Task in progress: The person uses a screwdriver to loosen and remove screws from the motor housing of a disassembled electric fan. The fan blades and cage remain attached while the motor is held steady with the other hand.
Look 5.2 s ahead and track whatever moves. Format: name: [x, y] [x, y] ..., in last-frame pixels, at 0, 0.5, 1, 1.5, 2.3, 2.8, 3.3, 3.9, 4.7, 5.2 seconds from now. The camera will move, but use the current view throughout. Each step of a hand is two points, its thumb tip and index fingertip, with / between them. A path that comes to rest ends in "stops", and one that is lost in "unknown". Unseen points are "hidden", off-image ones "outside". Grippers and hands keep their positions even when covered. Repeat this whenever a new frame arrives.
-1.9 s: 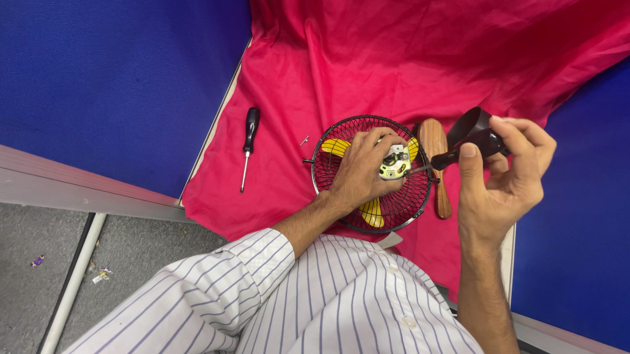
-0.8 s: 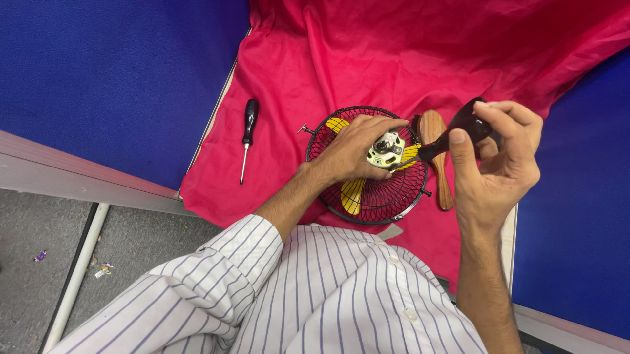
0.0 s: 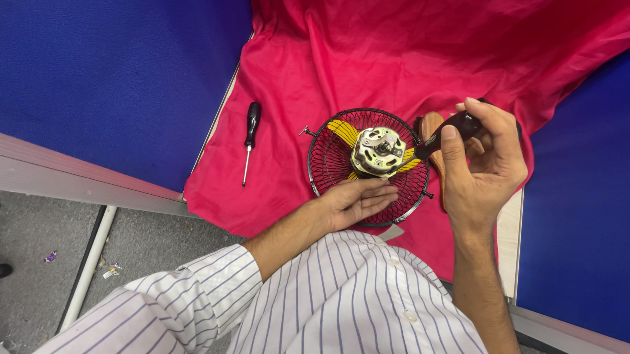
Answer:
black-handled screwdriver: [432, 145] [431, 142] [428, 141] [430, 141] [430, 144] [427, 138] [421, 143] [423, 141] [419, 142] [424, 140]
left hand: [382, 179]/[388, 181] [377, 176]/[384, 178] [376, 172]/[388, 174] [381, 170]/[386, 172] [374, 172]/[378, 174] stops
right hand: [448, 128]/[466, 112] [440, 128]/[461, 114] [437, 128]/[457, 112] [441, 128]/[460, 113] [443, 126]/[470, 109] [451, 129]/[479, 98] [425, 128]/[449, 103] [436, 130]/[453, 102] [426, 124]/[449, 100] [452, 131]/[460, 96]

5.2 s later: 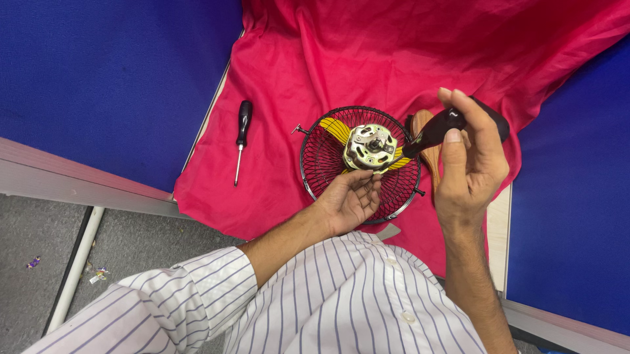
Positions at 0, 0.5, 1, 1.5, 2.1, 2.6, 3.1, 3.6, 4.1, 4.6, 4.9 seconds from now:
right hand: [449, 133]/[457, 98] [421, 129]/[448, 101] [445, 134]/[461, 103] [427, 131]/[448, 105] [445, 130]/[455, 95] [420, 126]/[440, 101] [446, 131]/[459, 97] [419, 129]/[443, 101] [445, 132]/[454, 101] [423, 128]/[443, 101] [435, 126]/[447, 104]

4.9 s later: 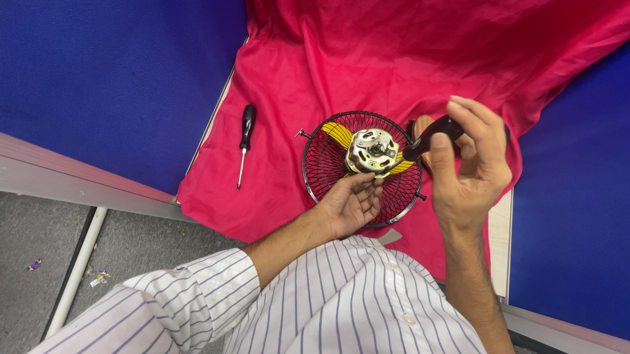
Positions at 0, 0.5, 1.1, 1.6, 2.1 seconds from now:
right hand: [438, 132]/[449, 111] [433, 130]/[451, 103] [420, 135]/[446, 106] [448, 138]/[463, 105] [425, 137]/[451, 108]

